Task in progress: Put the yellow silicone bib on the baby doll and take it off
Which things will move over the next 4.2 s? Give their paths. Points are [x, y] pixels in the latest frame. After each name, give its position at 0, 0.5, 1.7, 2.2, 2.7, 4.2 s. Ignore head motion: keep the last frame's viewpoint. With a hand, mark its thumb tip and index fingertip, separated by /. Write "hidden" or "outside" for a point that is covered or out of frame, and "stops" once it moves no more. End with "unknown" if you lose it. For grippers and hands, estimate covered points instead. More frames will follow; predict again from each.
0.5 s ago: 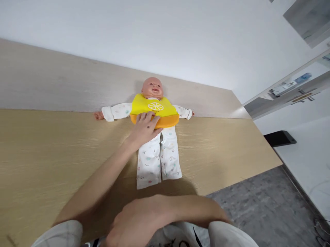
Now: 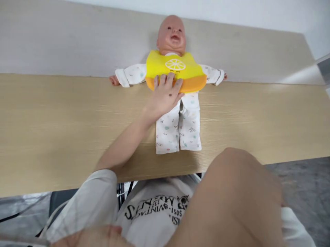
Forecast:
left hand: [182, 95]/[182, 83] [177, 96]/[176, 79] [164, 79]/[152, 72] [165, 81]/[157, 79] [154, 81]/[147, 75] [147, 85]/[143, 79]

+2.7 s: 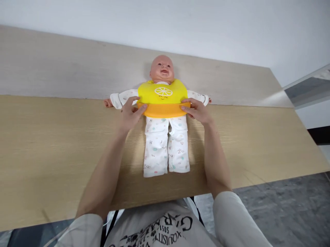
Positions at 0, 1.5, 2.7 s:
left hand: [147, 106]/[142, 100] [141, 109]/[137, 103] [139, 108]/[136, 104]
right hand: [181, 106]/[181, 104] [187, 121]/[187, 123] [186, 123]/[184, 126]

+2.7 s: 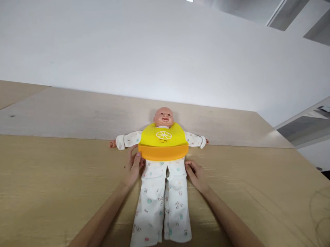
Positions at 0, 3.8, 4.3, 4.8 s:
yellow silicone bib with orange pocket: [163, 142] outside outside outside
baby doll in white pajamas: [163, 163] [175, 238] [172, 237] [169, 238]
left hand: [141, 151]/[139, 146] [167, 178]/[167, 160] [163, 178]/[166, 166] [156, 174]/[162, 167]

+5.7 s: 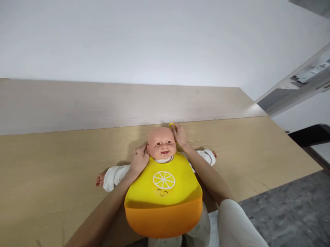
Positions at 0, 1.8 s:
yellow silicone bib with orange pocket: [163, 194] [244, 166]
baby doll in white pajamas: [165, 199] [173, 199]
left hand: [146, 150]/[150, 150] [147, 201]/[167, 200]
right hand: [170, 124]/[170, 130] [266, 139]/[270, 144]

